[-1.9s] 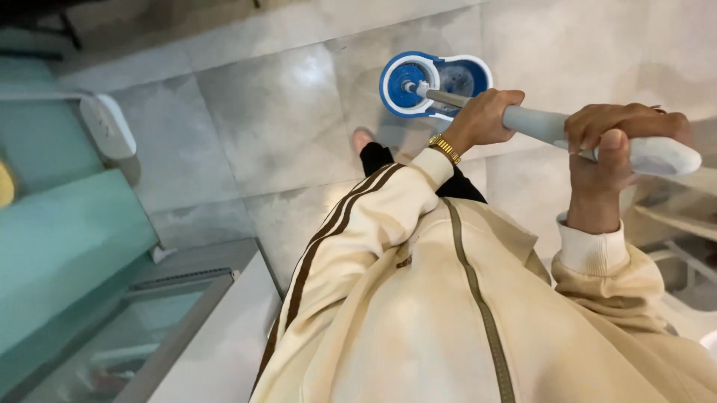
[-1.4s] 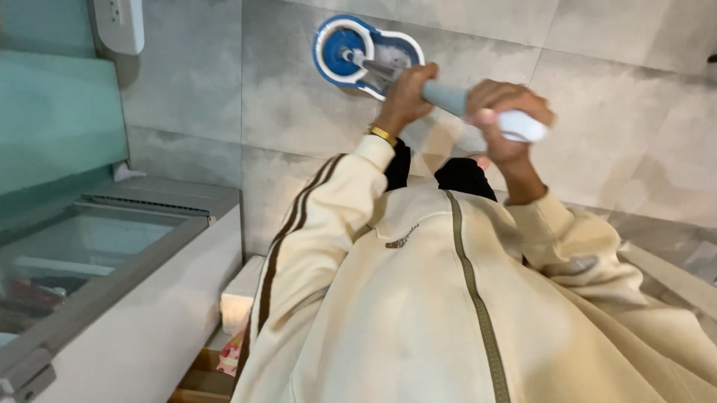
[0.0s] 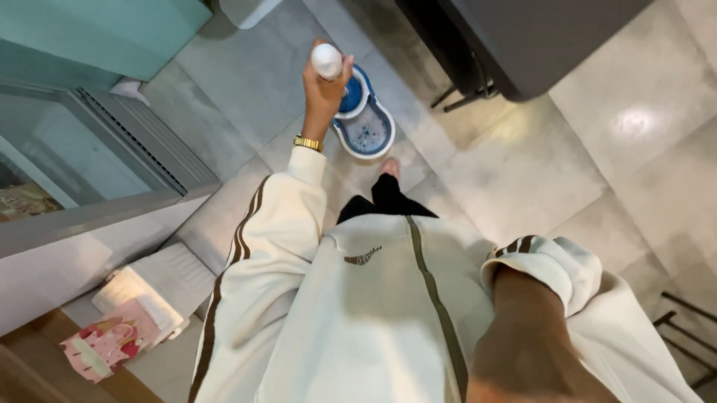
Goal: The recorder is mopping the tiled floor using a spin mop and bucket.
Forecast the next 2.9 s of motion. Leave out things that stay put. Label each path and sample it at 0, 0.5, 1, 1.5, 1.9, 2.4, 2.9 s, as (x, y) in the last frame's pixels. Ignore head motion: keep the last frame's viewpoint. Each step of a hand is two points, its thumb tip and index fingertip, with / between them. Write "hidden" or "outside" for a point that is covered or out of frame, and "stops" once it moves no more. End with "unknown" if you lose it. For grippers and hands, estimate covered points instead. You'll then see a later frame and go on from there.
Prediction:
spin mop with grey handle and blue head: (332, 72) (340, 24) (314, 31) outside outside (315, 63) (307, 78)
left hand: (351, 56)/(336, 59) (362, 24)/(344, 6) (338, 32)/(327, 19) (315, 61)/(311, 0) (287, 54)/(293, 35) (337, 84)/(336, 88) (332, 93)/(332, 88)
right hand: (513, 191)/(497, 164) (477, 49)/(449, 27) (327, 9)/outside outside outside/(173, 12) (289, 35)/(292, 52) (292, 60)/(293, 75)

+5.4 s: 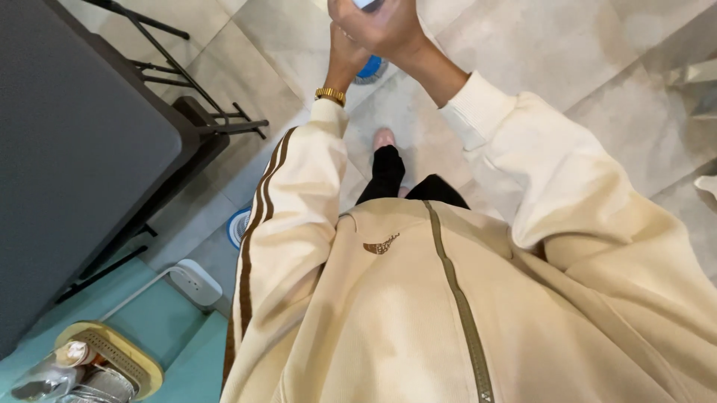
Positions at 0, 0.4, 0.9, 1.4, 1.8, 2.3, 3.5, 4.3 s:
spin mop with grey handle and blue head: (365, 28) (406, 25) (412, 14) (381, 36) (352, 62) (365, 111) (379, 59) (411, 91)
left hand: (387, 25)/(379, 9) (434, 26)/(429, 5) (421, 28)/(414, 12) (420, 59)/(420, 48) (380, 104)/(382, 87) (414, 149)/(405, 150) (402, 117)/(407, 98) (453, 158)/(462, 143)
right hand: (337, 2)/(346, 17) outside outside (476, 42)/(470, 59) (401, 134)/(400, 136) (416, 216)/(424, 222) (404, 155)/(401, 149) (492, 181)/(485, 180)

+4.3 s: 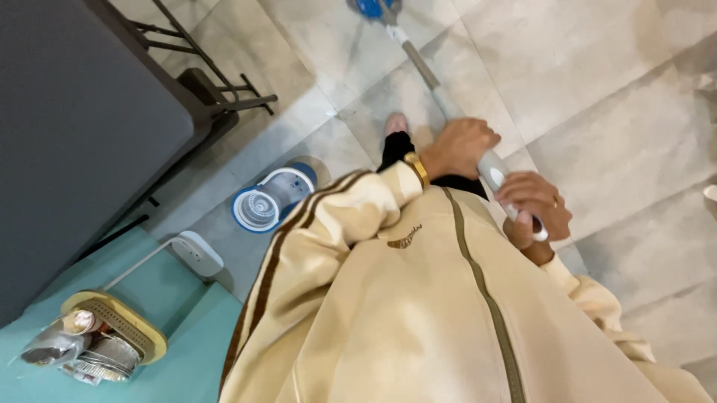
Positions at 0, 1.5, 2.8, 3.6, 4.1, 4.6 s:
spin mop with grey handle and blue head: (439, 95) (411, 53) outside outside outside (296, 5)
left hand: (473, 165)/(484, 151) (464, 117)/(464, 103) outside outside outside (372, 18)/(370, 6)
right hand: (521, 206)/(512, 202) (482, 158)/(486, 161) outside outside outside (398, 42)/(368, 7)

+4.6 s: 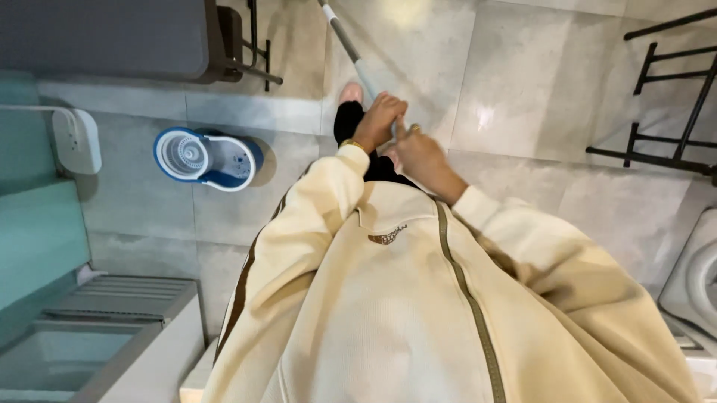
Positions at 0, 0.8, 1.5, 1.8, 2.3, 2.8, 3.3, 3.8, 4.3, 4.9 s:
spin mop with grey handle and blue head: (358, 65) (334, 147) (325, 236) (302, 222) (257, 213) (184, 146) (174, 209) (126, 182) (115, 163) (86, 189)
left hand: (400, 118)/(405, 111) (391, 195)/(396, 187) (387, 283)/(389, 279) (361, 242)/(361, 239) (305, 237)/(307, 230) (188, 266)/(178, 250) (172, 285)/(167, 271) (153, 283)/(150, 270) (144, 287)/(141, 275) (137, 268)/(128, 254)
right hand: (405, 152)/(403, 115) (396, 228)/(385, 196) (403, 332)/(390, 289) (375, 287)/(350, 257) (307, 277)/(308, 271) (226, 190)/(227, 191) (239, 273)/(235, 250) (186, 226)/(173, 208) (171, 196)/(161, 182) (156, 217)/(134, 201)

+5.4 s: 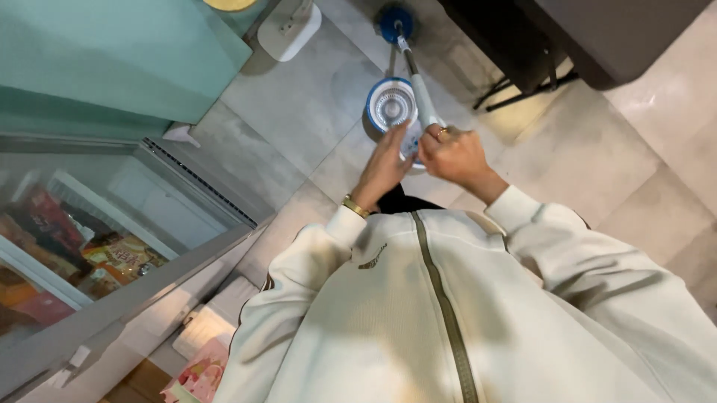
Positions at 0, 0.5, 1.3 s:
spin mop with grey handle and blue head: (416, 78) (388, 63) (359, 87)
left hand: (412, 157)/(407, 120) (385, 137)/(372, 111) (367, 162)/(349, 143)
right hand: (422, 143)/(431, 145) (362, 148)/(375, 149) (356, 185)/(349, 167)

